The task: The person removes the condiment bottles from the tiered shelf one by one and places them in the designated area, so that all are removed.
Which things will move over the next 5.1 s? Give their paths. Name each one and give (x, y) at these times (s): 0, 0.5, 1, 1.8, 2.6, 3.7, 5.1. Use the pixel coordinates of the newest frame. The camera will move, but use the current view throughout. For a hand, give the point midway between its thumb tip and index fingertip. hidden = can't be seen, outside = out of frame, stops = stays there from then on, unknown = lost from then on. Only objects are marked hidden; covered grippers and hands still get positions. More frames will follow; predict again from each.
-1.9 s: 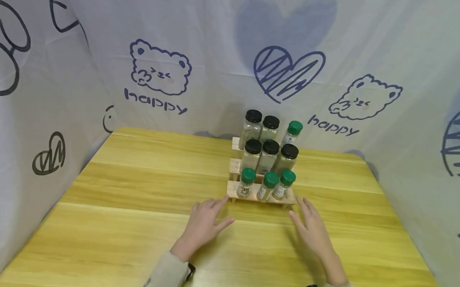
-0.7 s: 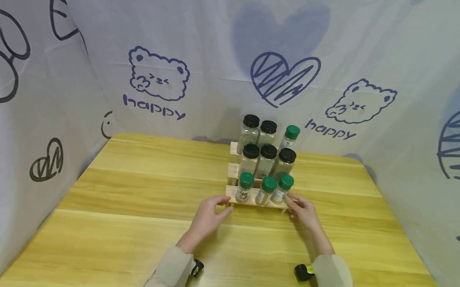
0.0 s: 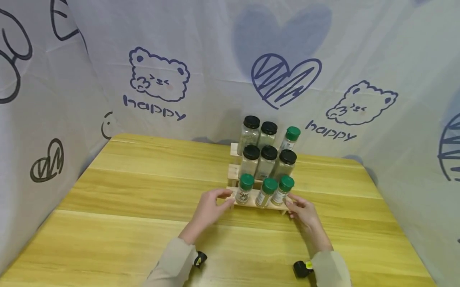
green-capped spice bottle: (244, 189) (244, 189) (244, 189) (245, 189) (241, 189) (220, 179) (221, 167)
left hand: (232, 193) (237, 183) (246, 178) (246, 178) (242, 178) (221, 168) (222, 157)

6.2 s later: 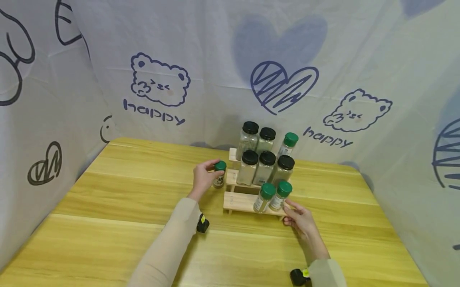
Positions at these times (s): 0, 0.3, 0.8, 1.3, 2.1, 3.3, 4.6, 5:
left hand: (221, 164) (220, 165) (217, 166) (219, 170) (236, 181) (261, 185) (268, 187) (265, 187)

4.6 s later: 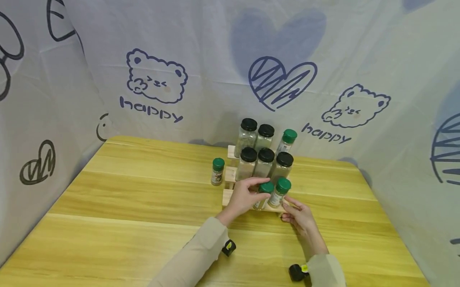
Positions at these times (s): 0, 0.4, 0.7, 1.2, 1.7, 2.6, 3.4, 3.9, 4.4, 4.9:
green-capped spice bottle: (263, 196) (261, 196) (258, 196) (250, 195) (237, 193) (215, 183) (205, 170) stops
left hand: (267, 185) (264, 184) (261, 184) (253, 183) (239, 181) (217, 171) (207, 160) stops

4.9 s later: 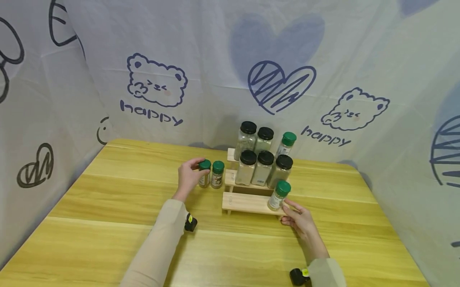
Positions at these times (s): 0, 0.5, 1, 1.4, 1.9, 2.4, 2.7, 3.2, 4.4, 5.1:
left hand: (207, 163) (206, 163) (205, 164) (207, 169) (217, 176) (231, 183) (242, 186) (257, 188) (279, 185) (282, 186)

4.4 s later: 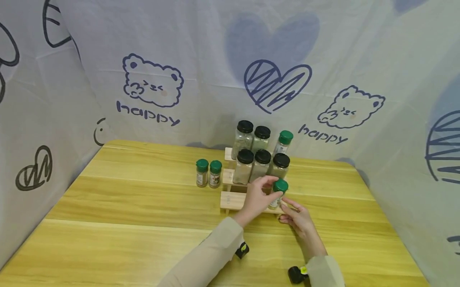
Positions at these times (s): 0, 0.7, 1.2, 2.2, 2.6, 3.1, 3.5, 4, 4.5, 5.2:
green-capped spice bottle: (277, 194) (277, 195) (276, 197) (259, 195) (250, 192) (232, 187) (216, 183) (200, 178) (188, 175) (187, 172)
left hand: (277, 183) (280, 184) (279, 185) (260, 184) (250, 181) (233, 176) (216, 172) (199, 168) (188, 164) (188, 160)

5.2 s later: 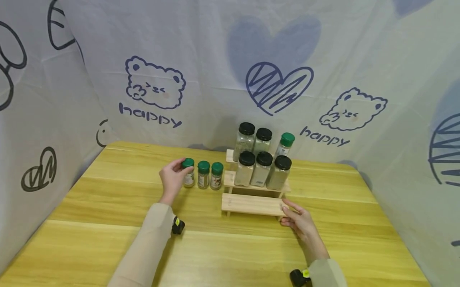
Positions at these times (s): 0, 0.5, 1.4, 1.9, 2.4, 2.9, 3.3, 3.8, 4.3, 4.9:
left hand: (190, 161) (191, 162) (188, 163) (191, 167) (202, 173) (215, 179) (225, 178) (233, 170) (240, 160) (245, 159)

